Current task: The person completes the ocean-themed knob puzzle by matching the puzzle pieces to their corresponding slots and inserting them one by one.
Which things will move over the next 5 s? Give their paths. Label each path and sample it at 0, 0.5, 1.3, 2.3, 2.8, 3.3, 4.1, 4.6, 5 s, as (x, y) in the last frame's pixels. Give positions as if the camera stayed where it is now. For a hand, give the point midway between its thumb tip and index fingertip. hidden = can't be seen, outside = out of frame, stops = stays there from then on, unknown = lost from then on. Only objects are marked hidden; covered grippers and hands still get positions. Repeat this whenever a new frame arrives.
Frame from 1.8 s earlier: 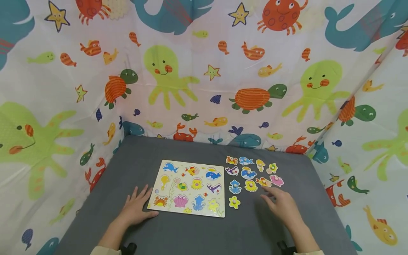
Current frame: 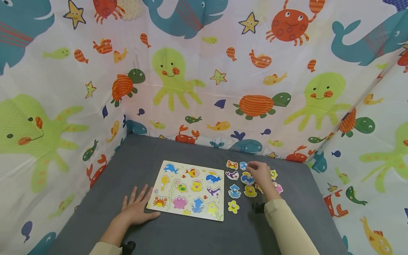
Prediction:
light blue dolphin puzzle piece: (244, 166) (244, 166) (243, 165) (239, 161) (227, 160) (214, 162) (194, 162) (183, 161) (174, 163)
right hand: (248, 164) (246, 160) (245, 163) (241, 159) (230, 159) (216, 160) (196, 161) (184, 161) (176, 163)

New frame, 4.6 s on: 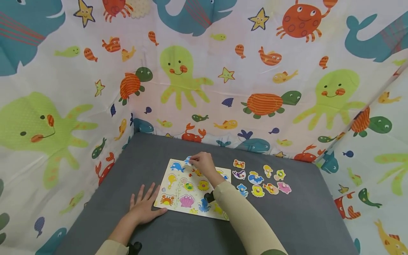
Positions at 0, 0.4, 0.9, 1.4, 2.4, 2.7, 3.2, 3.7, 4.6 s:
light blue dolphin puzzle piece: (189, 160) (181, 162) (176, 166) stops
right hand: (191, 160) (183, 161) (179, 162) (178, 164) (178, 164) (178, 163) (180, 159) (190, 156) (218, 158)

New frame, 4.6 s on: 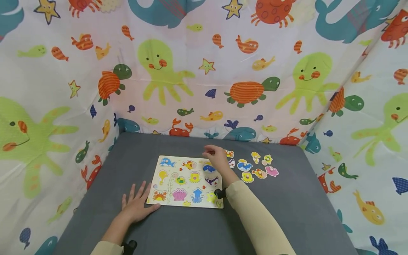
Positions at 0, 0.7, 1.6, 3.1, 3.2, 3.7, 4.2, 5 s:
orange and yellow fish puzzle piece: (259, 174) (259, 174) (259, 174) (259, 170) (258, 169) (250, 166) (239, 163) (218, 154)
right hand: (205, 150) (232, 152) (257, 164) (260, 168) (259, 167) (250, 164) (240, 161) (220, 153)

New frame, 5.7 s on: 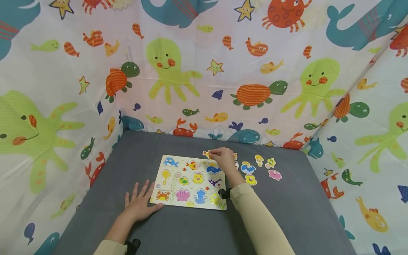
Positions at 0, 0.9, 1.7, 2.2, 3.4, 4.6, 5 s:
orange and yellow fish puzzle piece: (210, 154) (193, 161) (193, 165) stops
right hand: (211, 153) (195, 159) (193, 164) (193, 162) (221, 154) (248, 163) (249, 165)

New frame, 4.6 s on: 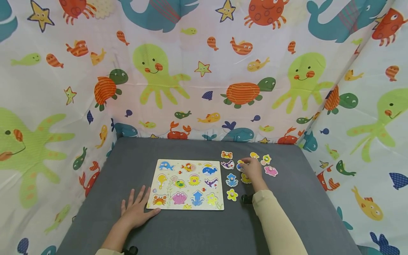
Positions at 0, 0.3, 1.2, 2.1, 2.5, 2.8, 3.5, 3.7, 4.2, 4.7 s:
blue whale puzzle piece with yellow spout: (242, 166) (242, 166) (239, 163) (225, 164) (215, 165) (210, 167) (207, 169) stops
right hand: (242, 162) (244, 164) (241, 160) (226, 160) (217, 162) (213, 163) (208, 166) stops

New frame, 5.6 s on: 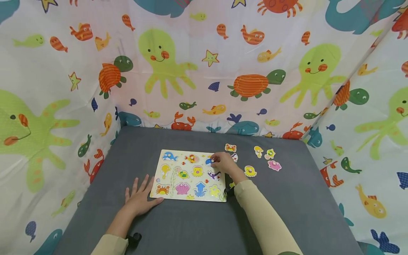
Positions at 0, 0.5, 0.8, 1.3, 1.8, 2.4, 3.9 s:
yellow jellyfish puzzle piece: (258, 151) (258, 151) (258, 151) (258, 151) (258, 151) (257, 150) (243, 154)
right hand: (212, 161) (222, 154) (232, 153) (247, 152) (259, 148) (258, 150) (241, 152)

